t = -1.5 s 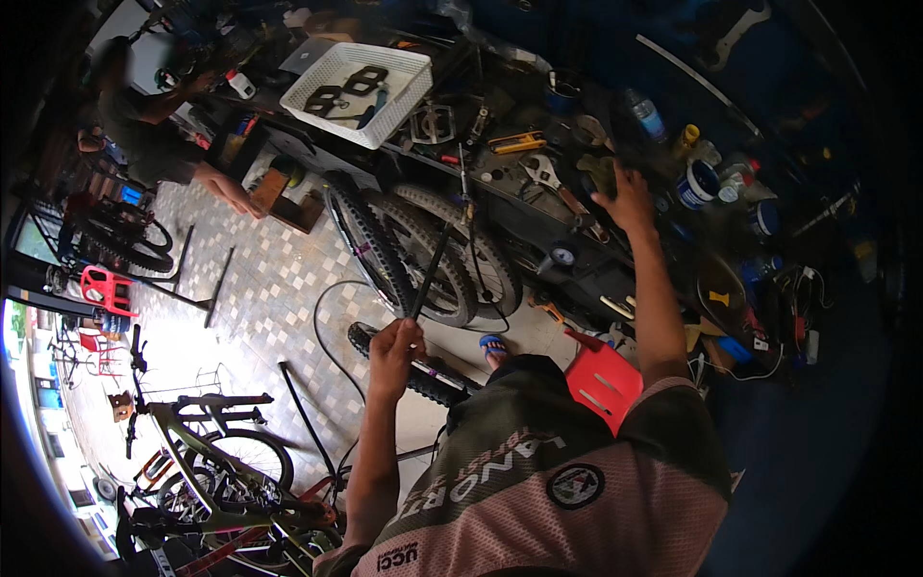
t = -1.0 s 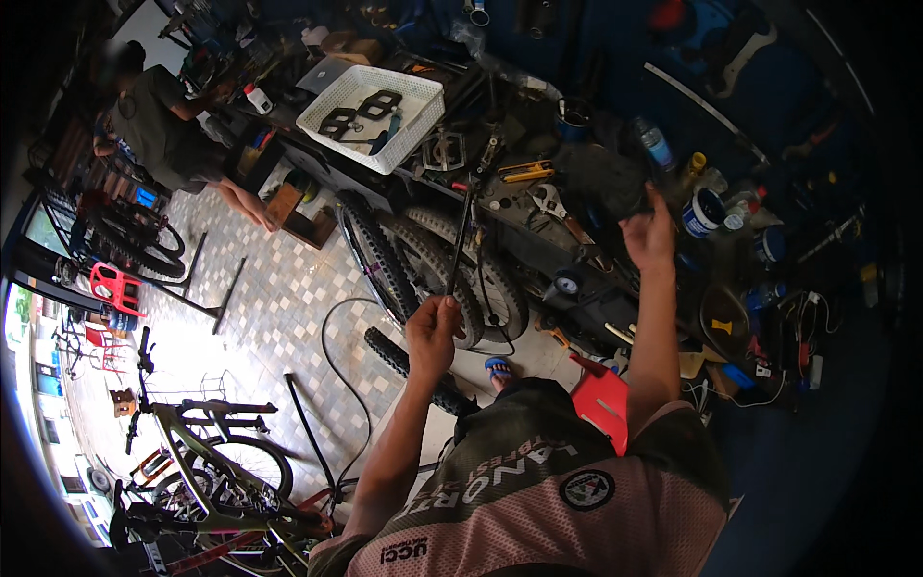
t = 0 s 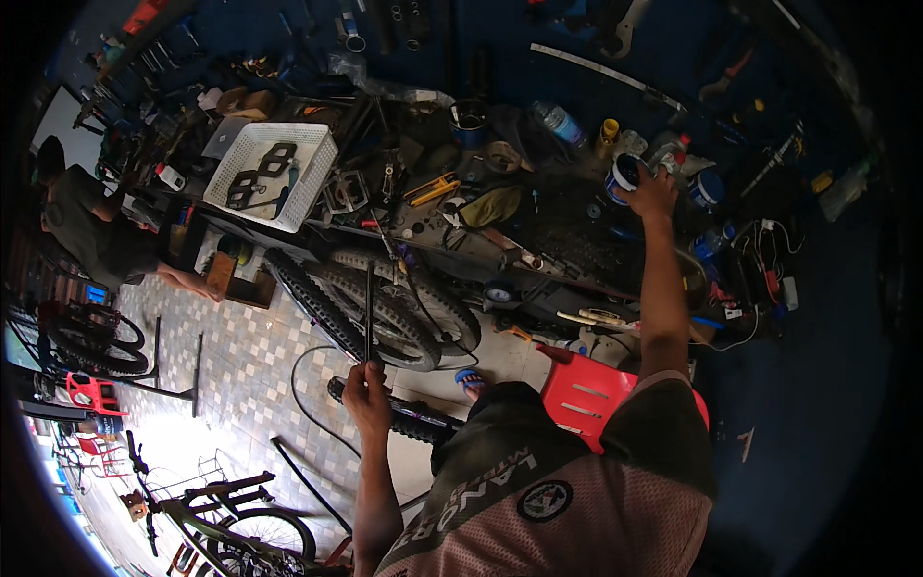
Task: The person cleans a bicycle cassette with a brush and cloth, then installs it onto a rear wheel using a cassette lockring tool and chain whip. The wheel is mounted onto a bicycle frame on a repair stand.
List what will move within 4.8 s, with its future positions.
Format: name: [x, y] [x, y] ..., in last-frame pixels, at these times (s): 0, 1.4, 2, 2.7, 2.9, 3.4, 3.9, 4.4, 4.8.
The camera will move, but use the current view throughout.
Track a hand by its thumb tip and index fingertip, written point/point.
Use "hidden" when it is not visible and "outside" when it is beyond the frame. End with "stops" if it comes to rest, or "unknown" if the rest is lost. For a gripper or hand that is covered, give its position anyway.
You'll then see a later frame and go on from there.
black thru-axle rod: [369, 314] [378, 315] [353, 366] [344, 388] [338, 365] [348, 351] [349, 348] [336, 459] [420, 551]
knobby-tyred rear wheel with purple hub: [404, 415] [404, 415] [404, 415] [404, 415] [404, 415] [404, 415] [404, 415] [404, 415] [413, 442]
dirty olive rag: [490, 206] [490, 206] [490, 206] [490, 206] [490, 206] [490, 206] [493, 201] [447, 234] hidden
left hand: [371, 362]/[378, 369] [375, 361]/[393, 370] [357, 415]/[379, 418] [345, 435]/[366, 448] [341, 418]/[361, 430] [347, 396]/[365, 408] [348, 393]/[365, 403] [354, 491]/[370, 494] [434, 565]/[450, 566]
right hand: [620, 188]/[640, 169] [501, 263]/[459, 224] [402, 343]/[334, 343] [396, 369]/[333, 378] [398, 391]/[342, 401] [489, 199]/[480, 178] [498, 208]/[497, 201] [423, 258]/[442, 229] [416, 459]/[426, 420]

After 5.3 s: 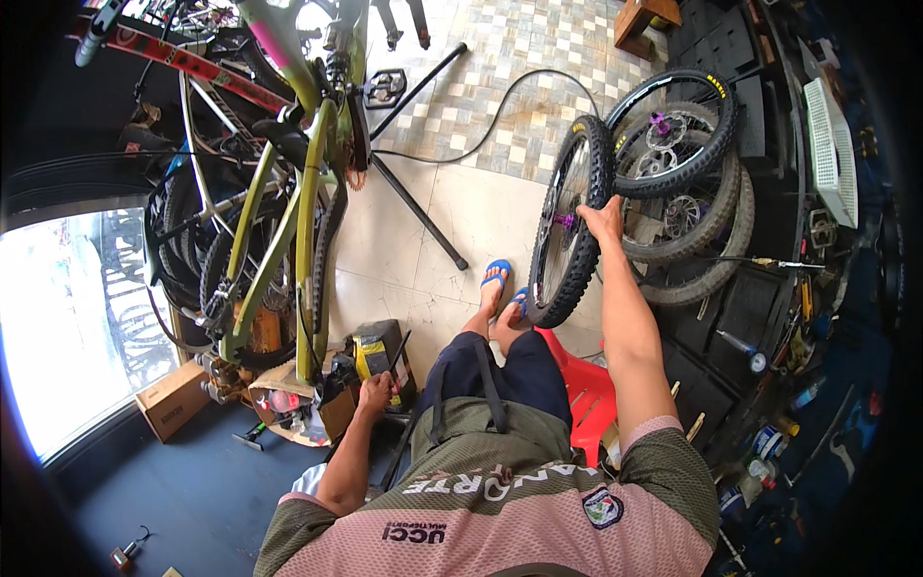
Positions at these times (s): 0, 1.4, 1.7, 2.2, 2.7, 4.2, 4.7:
black thru-axle rod: [397, 356] [204, 383] [172, 367] [213, 417] [196, 410] [191, 465] [198, 462]
knobby-tyred rear wheel with purple hub: [568, 221] [430, 360] [404, 371] [381, 373] [335, 370] [284, 386] [263, 383]
left hand: [389, 371]/[392, 389] [216, 400]/[225, 397] [189, 391]/[198, 388] [208, 436]/[219, 430] [181, 405]/[192, 404] [178, 442]/[187, 446] [183, 441]/[194, 444]
right hand: [580, 208]/[615, 198] [400, 399]/[410, 378] [372, 409]/[385, 388] [347, 419]/[368, 388] [294, 397]/[316, 378] [258, 430]/[281, 419] [252, 396]/[273, 388]

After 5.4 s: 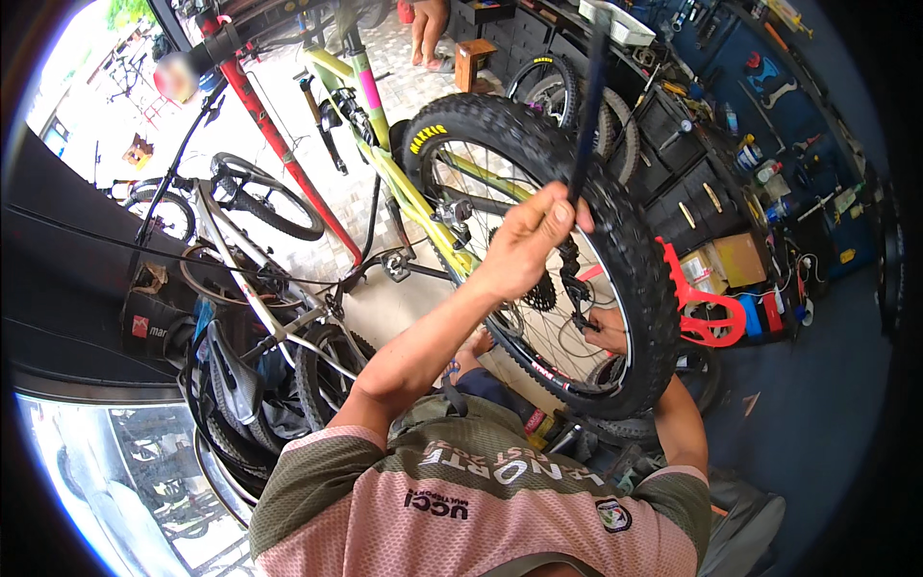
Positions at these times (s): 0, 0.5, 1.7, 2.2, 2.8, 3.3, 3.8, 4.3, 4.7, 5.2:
black thru-axle rod: [588, 113] [546, 47] [587, 8] [644, 35] [411, 273] [463, 325] [472, 314] [490, 300] [493, 288] hidden
knobby-tyred rear wheel with purple hub: [534, 263] [527, 241] [510, 248] [524, 236] [553, 230] [573, 230] [573, 231] [583, 229] [573, 232] [512, 251]
left hand: [566, 202]/[586, 223] [543, 110]/[572, 134] [583, 75]/[612, 103] [630, 81]/[654, 117] [409, 331]/[428, 341] [438, 361]/[440, 376] [439, 345]/[427, 349] [463, 324]/[454, 335] [434, 264]/[443, 264] [411, 285]/[409, 282]
right hand: [587, 335]/[586, 319] [588, 344]/[589, 328] [615, 338]/[611, 326] [739, 236]/[661, 203] [759, 235]/[671, 242] [781, 258]/[706, 261] [778, 260]/[714, 263] [794, 257]/[728, 252] [777, 229]/[686, 236] [717, 216]/[664, 225]

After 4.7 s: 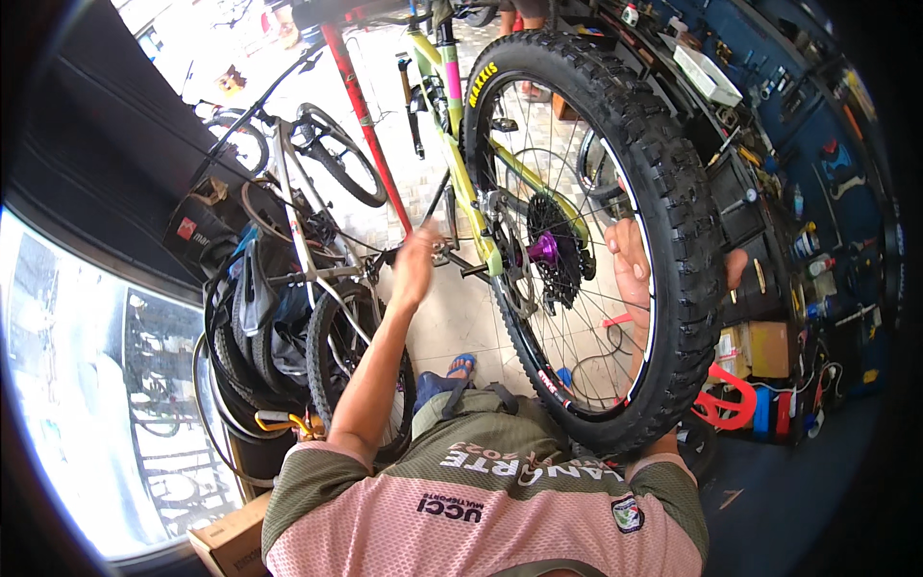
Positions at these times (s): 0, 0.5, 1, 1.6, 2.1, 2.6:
knobby-tyred rear wheel with purple hub: [570, 245] [520, 255] [464, 245] [429, 211] stops
left hand: [425, 230]/[438, 237] [414, 254]/[415, 253] [534, 375]/[525, 378] [611, 295]/[596, 297] [596, 206]/[577, 213] [606, 174]/[586, 181]
right hand: [752, 260]/[630, 236] [692, 242]/[630, 235] [717, 358]/[664, 311] [679, 213]/[655, 201] [698, 121]/[694, 120] [737, 114]/[734, 107]

